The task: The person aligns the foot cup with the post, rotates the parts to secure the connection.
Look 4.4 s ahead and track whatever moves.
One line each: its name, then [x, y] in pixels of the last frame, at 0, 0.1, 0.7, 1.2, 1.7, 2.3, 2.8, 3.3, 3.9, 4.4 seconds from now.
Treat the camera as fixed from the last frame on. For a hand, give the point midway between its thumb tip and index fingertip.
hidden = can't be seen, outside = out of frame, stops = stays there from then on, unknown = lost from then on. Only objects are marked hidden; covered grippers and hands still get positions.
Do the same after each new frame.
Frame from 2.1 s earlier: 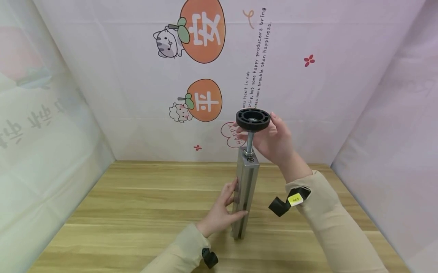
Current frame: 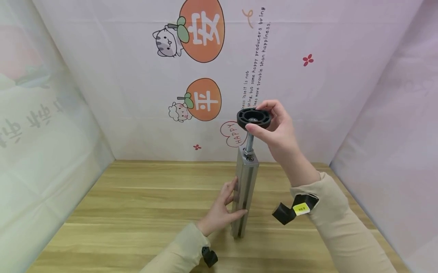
right hand: [257, 119] [256, 119] [254, 117] [254, 116] [269, 114] [270, 113] [261, 108] [260, 111] [260, 116] [261, 116]

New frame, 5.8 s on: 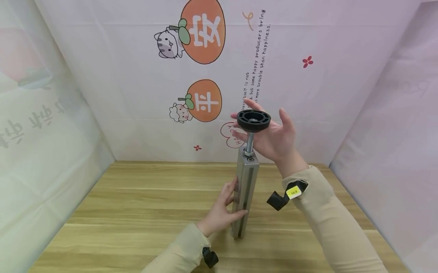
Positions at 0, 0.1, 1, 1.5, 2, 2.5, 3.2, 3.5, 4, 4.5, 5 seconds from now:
right hand: [265, 105] [265, 105] [263, 114] [259, 114] [256, 117] [256, 117] [265, 107] [260, 110] [261, 113] [262, 113] [258, 119]

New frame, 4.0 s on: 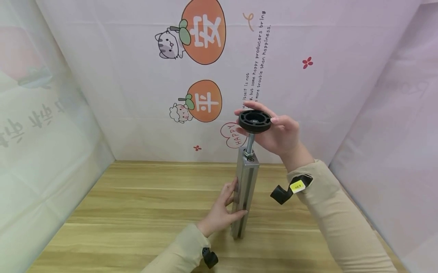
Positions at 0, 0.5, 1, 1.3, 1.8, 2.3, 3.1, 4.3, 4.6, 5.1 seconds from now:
right hand: [262, 113] [263, 113] [259, 119] [256, 120] [254, 121] [255, 120] [263, 110] [262, 119] [257, 121] [256, 121]

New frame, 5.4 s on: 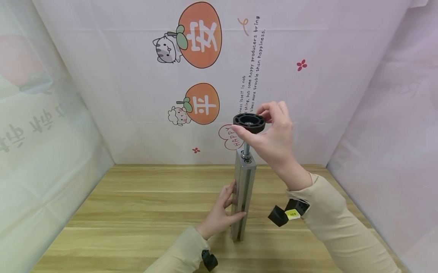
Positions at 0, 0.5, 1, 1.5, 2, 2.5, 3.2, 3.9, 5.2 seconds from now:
right hand: [250, 123] [257, 115] [256, 116] [260, 121] [259, 124] [253, 126] [249, 125] [262, 114] [257, 120]

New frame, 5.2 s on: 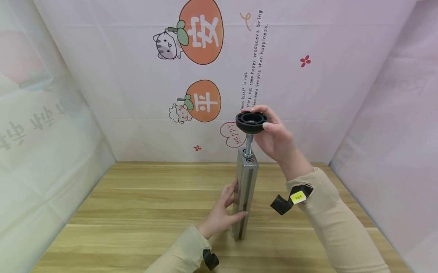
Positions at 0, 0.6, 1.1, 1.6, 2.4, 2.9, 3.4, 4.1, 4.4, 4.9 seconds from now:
right hand: [260, 118] [255, 122] [256, 121] [260, 118] [260, 114] [261, 119] [255, 119] [252, 120] [251, 119] [258, 115]

